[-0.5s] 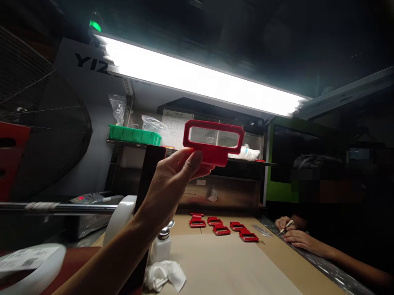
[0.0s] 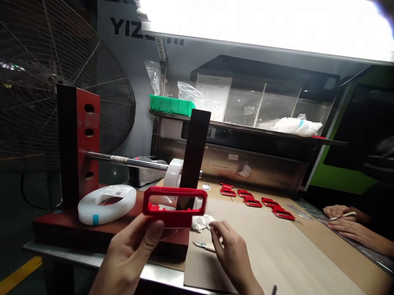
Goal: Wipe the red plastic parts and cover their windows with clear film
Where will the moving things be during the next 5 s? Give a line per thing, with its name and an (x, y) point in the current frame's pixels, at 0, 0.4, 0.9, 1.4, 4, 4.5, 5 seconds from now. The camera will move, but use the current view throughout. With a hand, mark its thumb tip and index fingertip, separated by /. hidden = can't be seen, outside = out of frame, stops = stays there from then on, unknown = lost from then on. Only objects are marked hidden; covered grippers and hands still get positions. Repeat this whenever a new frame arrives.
red plastic part with clear window: (174, 206) (192, 189) (212, 168) (232, 180) hidden hidden hidden
white wiping cloth: (203, 222) (200, 213) (228, 220) (236, 250) (215, 200) (213, 199) (226, 212)
right hand: (210, 232)/(205, 230) (197, 209)/(199, 210) (237, 202)/(237, 202) (241, 214)/(229, 210) (205, 202)/(208, 200) (206, 201)/(210, 199) (206, 195)/(210, 195)

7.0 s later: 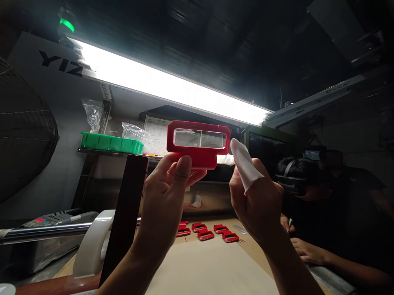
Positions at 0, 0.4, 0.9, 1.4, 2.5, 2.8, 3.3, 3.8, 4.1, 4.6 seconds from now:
red plastic part with clear window: (198, 144) (199, 145) (202, 145) (199, 145) (212, 139) (213, 138) (220, 137) stops
white wiping cloth: (245, 166) (242, 161) (244, 162) (248, 164) (258, 182) (255, 183) (249, 184) (244, 185) stops
left hand: (191, 154)/(198, 159) (190, 156)/(197, 160) (197, 155)/(202, 161) (196, 153)/(201, 159) (205, 146)/(208, 153) (206, 146)/(210, 153) (213, 145)/(214, 157) (216, 147)/(218, 158) (214, 147)/(217, 158) (214, 149)/(215, 158)
right hand: (237, 174)/(230, 178) (235, 172)/(229, 170) (240, 168)/(234, 168) (240, 171)/(236, 176) (240, 183)/(240, 191) (239, 184)/(237, 195) (234, 187)/(236, 201) (233, 187)/(233, 204) stops

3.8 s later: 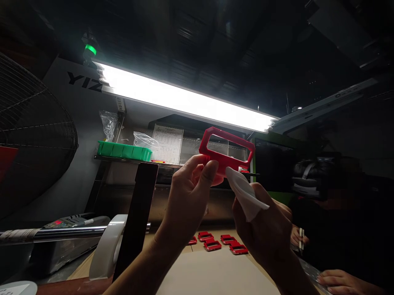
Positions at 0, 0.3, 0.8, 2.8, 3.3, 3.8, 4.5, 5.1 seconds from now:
red plastic part with clear window: (226, 152) (225, 152) (225, 152) hidden hidden outside outside outside
white wiping cloth: (246, 195) (245, 196) (246, 197) outside outside stops
roll of clear film: (108, 247) (108, 247) (108, 247) (108, 247) (108, 247) (108, 247) (111, 247) (116, 244)
right hand: (238, 196)/(239, 212) (236, 196)/(236, 212) (236, 196)/(236, 211) outside outside outside outside outside

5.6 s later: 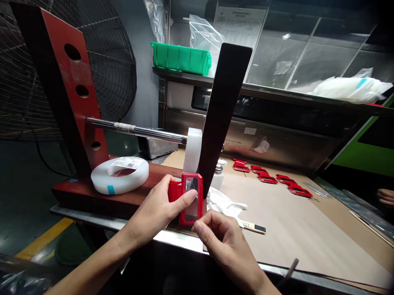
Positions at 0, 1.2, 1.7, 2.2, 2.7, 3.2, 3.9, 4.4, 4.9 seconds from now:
craft knife with cream handle: (246, 225) (246, 225) (246, 225) (246, 225) (247, 223) (277, 208) (247, 181) (221, 182) (217, 182)
left hand: (198, 188)/(184, 191) (197, 189)/(183, 191) (197, 189)/(184, 191) (196, 191)/(184, 191) (198, 187)/(184, 192) (192, 178)/(182, 193) (190, 178)/(176, 196) (187, 179)/(179, 193) (187, 179)/(182, 192)
right hand: (194, 220)/(202, 238) (195, 218)/(200, 240) (210, 234)/(191, 215) (247, 213)/(241, 211) (256, 224)/(258, 227) (290, 199)/(294, 203) (276, 197)/(266, 189) (247, 186)/(236, 180) (246, 186)/(232, 180)

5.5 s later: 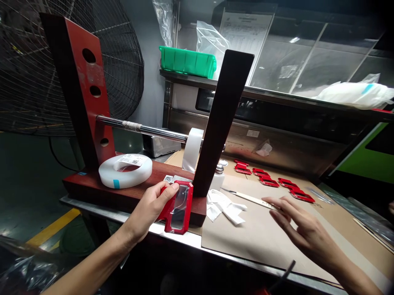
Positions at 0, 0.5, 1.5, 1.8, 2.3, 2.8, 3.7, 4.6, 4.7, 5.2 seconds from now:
red plastic part with clear window: (177, 206) (187, 211) (188, 231) (179, 201) (169, 189) (168, 188) (178, 194) (184, 195) stops
craft knife with cream handle: (251, 198) (249, 220) (253, 221) stops
left hand: (181, 182)/(172, 198) (195, 186)/(180, 202) (193, 250)/(182, 224) (162, 183)/(163, 173) (167, 181)/(162, 171) (163, 181)/(161, 172) (172, 181)/(170, 179) (189, 186)/(173, 180) stops
right hand: (270, 213)/(262, 200) (263, 226)/(257, 217) (201, 233)/(203, 240) (192, 222)/(192, 226) (195, 176)/(192, 181) (195, 170)/(190, 178) (190, 201)/(195, 215) (192, 217)/(199, 235) (191, 217)/(198, 234) (198, 218)/(192, 216)

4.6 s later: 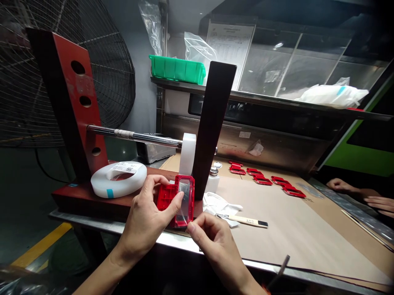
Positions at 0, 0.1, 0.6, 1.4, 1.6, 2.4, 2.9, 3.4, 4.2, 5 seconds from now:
red plastic part with clear window: (179, 200) (179, 200) (178, 199) (177, 200) (178, 199) (182, 198) (181, 197) (177, 199) (173, 202) (174, 208)
craft knife with cream handle: (246, 221) (246, 221) (246, 221) (246, 221) (246, 221) (242, 220) (256, 212) (231, 190) (205, 181) (242, 205)
left hand: (183, 191)/(168, 186) (183, 192)/(167, 186) (182, 191)/(167, 185) (176, 187)/(167, 187) (176, 186)/(168, 186) (182, 185)/(178, 185) (189, 185)/(177, 189) (187, 181)/(170, 190) (181, 181)/(165, 192) (184, 187)/(166, 199)
right hand: (187, 222)/(195, 239) (186, 222)/(195, 239) (193, 222)/(187, 220) (195, 228)/(188, 224) (197, 228)/(187, 224) (252, 219)/(252, 221) (259, 218)/(259, 221) (241, 198)/(235, 199) (213, 182)/(211, 185) (241, 208)/(239, 206)

